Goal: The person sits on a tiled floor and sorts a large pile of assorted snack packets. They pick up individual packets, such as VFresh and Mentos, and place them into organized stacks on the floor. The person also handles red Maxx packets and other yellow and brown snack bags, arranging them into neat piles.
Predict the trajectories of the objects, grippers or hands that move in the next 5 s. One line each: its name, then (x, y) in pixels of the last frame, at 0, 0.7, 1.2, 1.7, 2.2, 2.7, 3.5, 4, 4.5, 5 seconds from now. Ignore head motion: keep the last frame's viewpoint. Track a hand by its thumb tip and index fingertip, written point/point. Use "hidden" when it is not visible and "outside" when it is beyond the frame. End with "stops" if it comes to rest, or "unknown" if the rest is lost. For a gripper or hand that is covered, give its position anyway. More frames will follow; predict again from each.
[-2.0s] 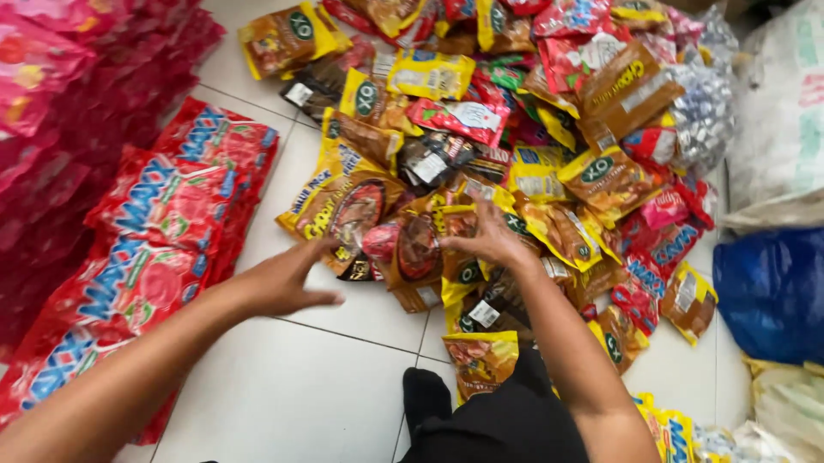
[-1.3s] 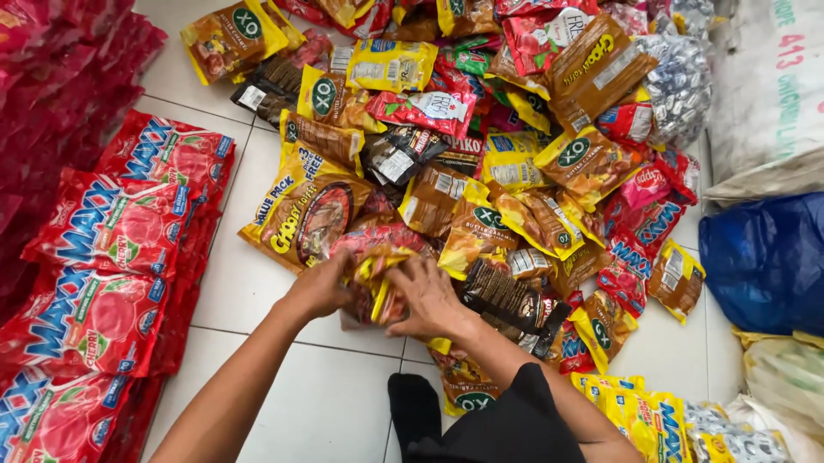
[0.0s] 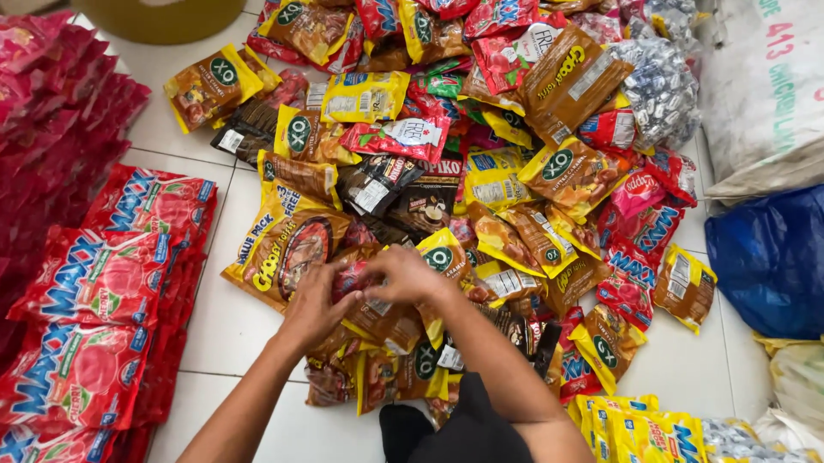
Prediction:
green VFresh candy packet: hidden (455, 157) (455, 157) (455, 157) (457, 160) (472, 174) (447, 202) (399, 222) (313, 270) (160, 383)
black Kopiko cappuccino packet: (427, 195) (404, 215) (361, 233) (346, 248) (335, 247) (325, 254) (325, 254) (325, 254) hidden hidden
yellow and brown XO candy packet: (444, 273) (415, 292) (409, 311) (409, 311) (409, 311) (409, 311) (409, 311) (409, 311) (409, 311) hidden
left hand: (360, 294)/(343, 264) (355, 298)/(348, 280) (378, 256)/(372, 233) (413, 252)/(414, 234) (410, 245)/(409, 223) (426, 228)/(438, 201) (428, 216)/(427, 211) (387, 263)/(381, 231) (315, 312)/(308, 259) (193, 408)/(187, 342)
right hand: (370, 297)/(365, 277) (416, 194)/(426, 186) (416, 206)/(430, 193) (444, 200)/(446, 189) (446, 198)/(444, 201) (445, 215)/(443, 217) (511, 202)/(523, 171) (434, 238)/(429, 213) (385, 283)/(372, 252) (292, 347)/(267, 297)

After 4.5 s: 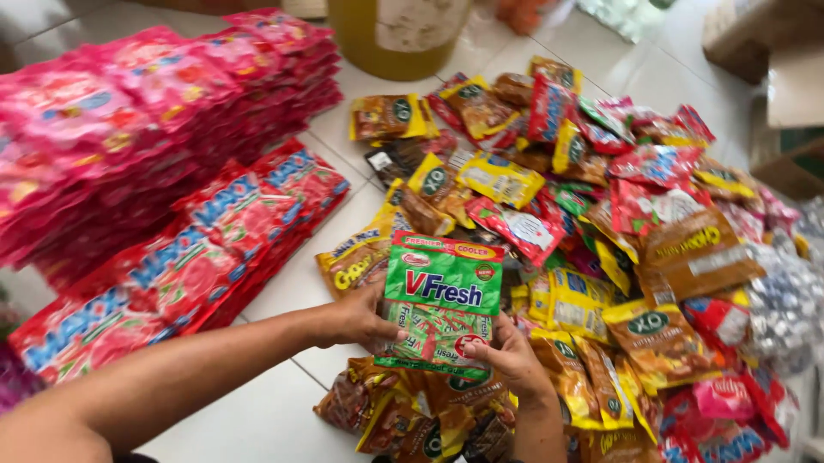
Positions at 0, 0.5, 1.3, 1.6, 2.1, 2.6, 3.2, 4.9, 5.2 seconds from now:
green VFresh candy packet: (440, 304) (290, 326) outside outside outside outside outside hidden hidden
left hand: (407, 337)/(420, 290) (277, 360)/(297, 303) outside/(1, 388) outside outside outside outside unknown
right hand: (469, 347)/(467, 313) (373, 356)/(371, 303) (163, 361)/(144, 324) (64, 392)/(48, 361) outside outside outside (221, 335)/(215, 295) (326, 284)/(325, 247)

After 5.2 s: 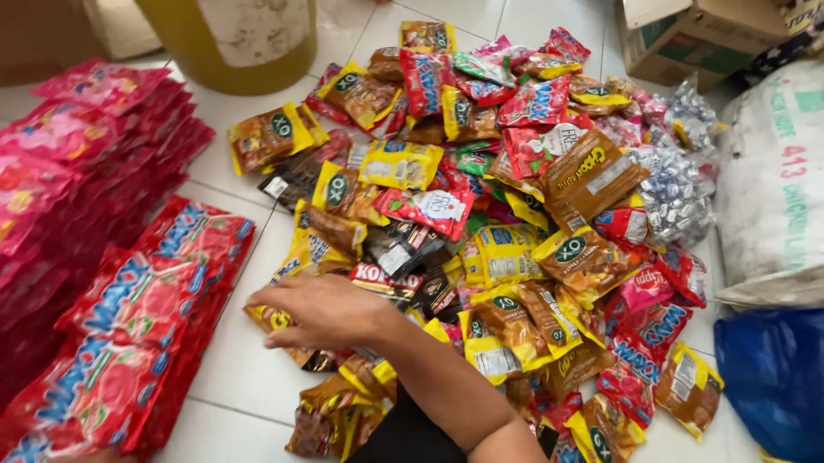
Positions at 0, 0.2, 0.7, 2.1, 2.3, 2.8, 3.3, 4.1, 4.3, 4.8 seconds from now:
green VFresh candy packet: hidden hidden hidden (531, 206) (519, 228) (503, 240) (453, 234) outside outside outside
left hand: outside/(165, 459) (298, 369)/(320, 354) (480, 263)/(481, 256) (475, 241)/(466, 226) (477, 251)/(461, 228) (454, 282)/(429, 249) (406, 284)/(404, 272) outside/(152, 439) outside outside
right hand: (270, 349)/(252, 305) (408, 284)/(397, 262) (501, 243)/(493, 241) (510, 266)/(506, 261) (502, 297)/(495, 290) (487, 300)/(473, 285) (455, 296)/(443, 279) (273, 418)/(243, 367) outside/(147, 419) outside

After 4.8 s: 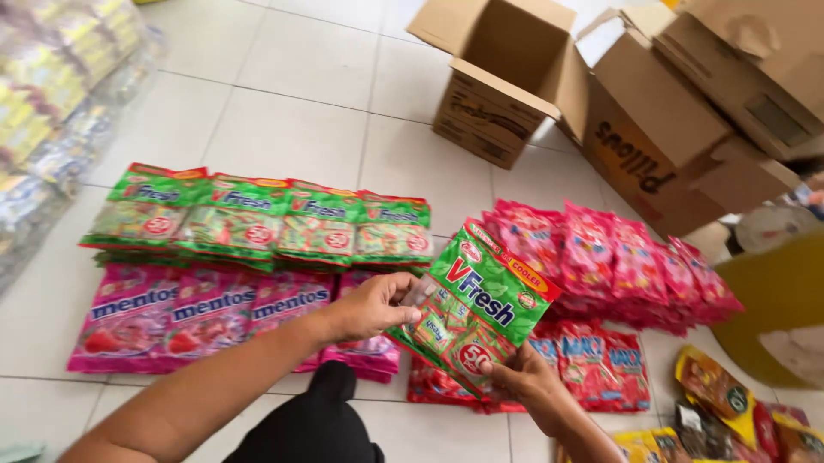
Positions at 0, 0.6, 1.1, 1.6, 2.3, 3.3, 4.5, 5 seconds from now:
green VFresh candy packet: (476, 309) (304, 261) (166, 216) (127, 222) (131, 221) (130, 193) hidden hidden
left hand: (419, 316)/(431, 299) (281, 291)/(285, 271) (156, 243)/(139, 235) (112, 246)/(97, 241) (131, 245)/(127, 241) (199, 187)/(198, 177) (479, 451)/(483, 445) outside
right hand: (486, 365)/(488, 351) (354, 325)/(363, 304) (241, 265)/(251, 261) (190, 263)/(205, 257) (183, 270)/(198, 236) (446, 388)/(438, 373) outside/(549, 443) outside

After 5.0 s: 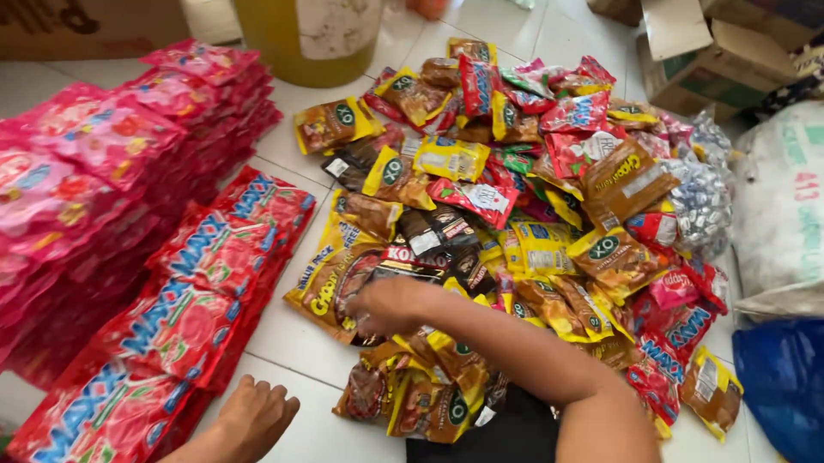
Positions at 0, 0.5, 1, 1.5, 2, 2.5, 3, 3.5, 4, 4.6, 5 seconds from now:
green VFresh candy packet: hidden hidden hidden (519, 234) (509, 248) (502, 265) (496, 282) (422, 295) (325, 343) (156, 397) outside
left hand: (274, 420)/(278, 411) (478, 304)/(487, 285) (511, 261)/(496, 251) (493, 252)/(490, 254) (497, 265)/(488, 258) (510, 279)/(502, 267) (458, 296)/(434, 279) (410, 311)/(409, 296) (294, 391)/(292, 355) outside/(110, 432) outside
right hand: (367, 332)/(355, 318) (525, 222)/(518, 227) (507, 234)/(514, 227) (509, 250)/(510, 249) (509, 278)/(511, 287) (539, 306)/(512, 296) (517, 294)/(509, 276) (450, 305)/(436, 281) (365, 357)/(348, 318) (209, 408)/(171, 363) outside

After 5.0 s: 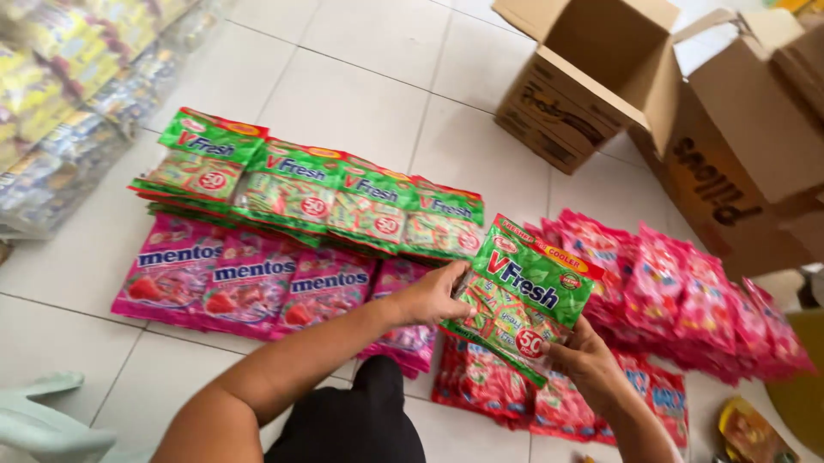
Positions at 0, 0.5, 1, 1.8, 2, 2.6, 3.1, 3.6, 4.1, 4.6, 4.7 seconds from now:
green VFresh candy packet: (521, 300) (410, 229) (322, 196) (313, 204) (313, 204) hidden hidden hidden hidden hidden hidden
left hand: (474, 313)/(480, 279) (363, 242)/(359, 211) (283, 205)/(269, 180) (277, 203)/(275, 188) (356, 242)/(358, 235) unknown
right hand: (544, 345)/(546, 313) (429, 268)/(431, 252) (344, 224)/(349, 213) (358, 239)/(371, 214) (402, 300)/(398, 284) (524, 427)/(518, 408) outside outside outside outside outside

